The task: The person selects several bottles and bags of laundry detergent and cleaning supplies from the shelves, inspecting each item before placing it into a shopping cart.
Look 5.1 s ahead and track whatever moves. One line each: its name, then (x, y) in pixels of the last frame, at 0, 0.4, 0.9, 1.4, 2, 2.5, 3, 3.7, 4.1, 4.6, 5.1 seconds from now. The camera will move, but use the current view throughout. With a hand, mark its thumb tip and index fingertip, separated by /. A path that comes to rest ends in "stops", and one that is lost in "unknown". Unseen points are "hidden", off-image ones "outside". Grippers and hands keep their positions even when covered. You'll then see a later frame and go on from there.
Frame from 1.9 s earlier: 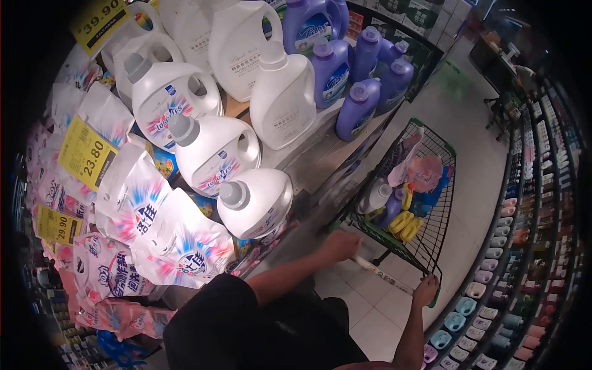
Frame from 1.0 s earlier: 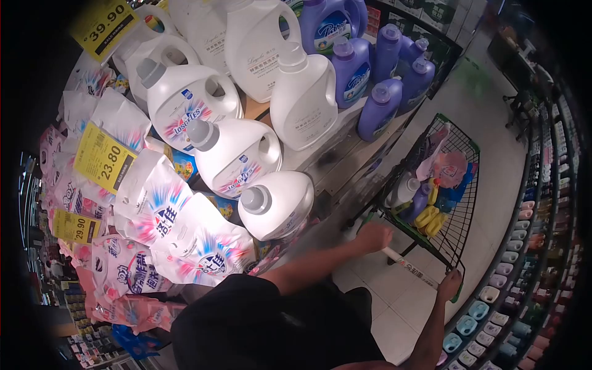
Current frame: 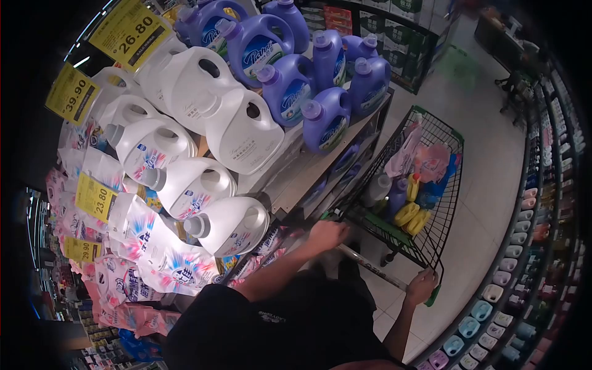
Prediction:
green-trimmed wire shopping cart: (409, 192) (416, 185) (418, 186) (410, 187) (405, 179) (405, 167) (406, 163) (405, 160) (413, 165) (415, 165) (407, 159)
white detergent bottle with clear cap: (376, 190) (376, 190) (376, 190) (376, 190) (376, 190) (376, 190) (376, 190) (396, 176) (405, 163) (403, 163) (372, 152)
left hand: (348, 230)/(341, 231) (351, 223)/(343, 224) (354, 218)/(347, 220) (356, 217)/(348, 221) (356, 219)/(350, 221) (351, 222)/(348, 223) (355, 221)/(351, 219) (356, 218)/(351, 219) (355, 221)/(352, 221) (364, 203)/(367, 196) (347, 166)/(338, 119)
right hand: (427, 270)/(430, 269) (428, 264)/(431, 262) (429, 259)/(424, 265) (433, 258)/(434, 258) (435, 252)/(434, 255) (400, 192)/(396, 194) (373, 192)/(374, 191) (382, 182)/(384, 182) (393, 175)/(396, 174) (426, 137)/(411, 154) (398, 111)/(389, 149)

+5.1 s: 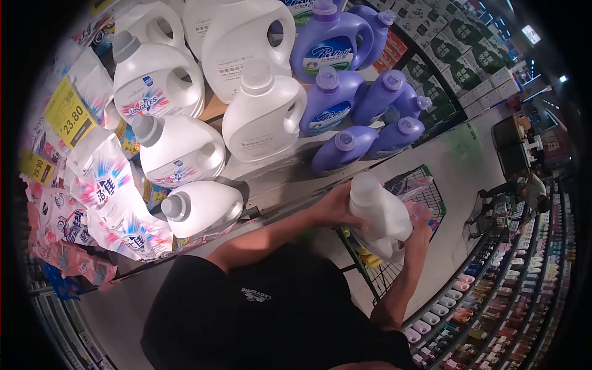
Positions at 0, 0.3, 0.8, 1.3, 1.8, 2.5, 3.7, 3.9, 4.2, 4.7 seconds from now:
green-trimmed wire shopping cart: (398, 231) (398, 231) (398, 231) (398, 231) (398, 231) (397, 226) (422, 242) (427, 238) (434, 226) (448, 196)
white detergent bottle with clear cap: (381, 218) (327, 199) (280, 175) (291, 170) (287, 171) (283, 178) stops
left hand: (367, 235)/(378, 183) (327, 202)/(314, 170) (287, 174)/(266, 156) (307, 169)/(287, 145) (301, 172)/(276, 140) (338, 242)/(343, 233) (367, 249)/(362, 239) (375, 248)/(370, 238) (392, 238)/(388, 227) (416, 205)/(411, 196)
right hand: (430, 211)/(399, 229) (371, 169)/(358, 202) (303, 135)/(296, 161) (313, 132)/(304, 150) (316, 131)/(306, 148) (378, 267)/(390, 261) (394, 302)/(394, 299) (402, 297)/(402, 295) (418, 283)/(415, 283) (445, 248)/(441, 248)

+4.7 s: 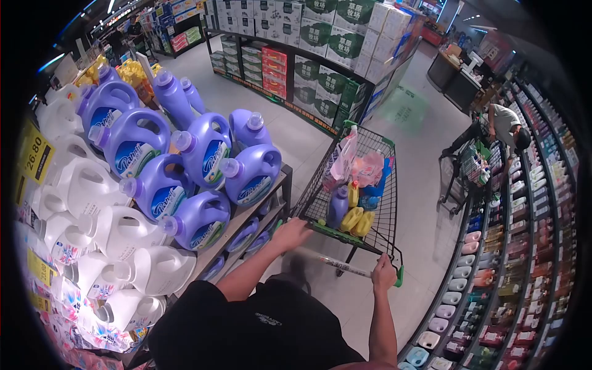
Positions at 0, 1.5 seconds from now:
green-trimmed wire shopping cart: (354, 196) (337, 127)
left hand: (310, 232)/(305, 222) (334, 180)/(321, 172)
right hand: (385, 255)/(384, 255) (392, 163)/(391, 164)

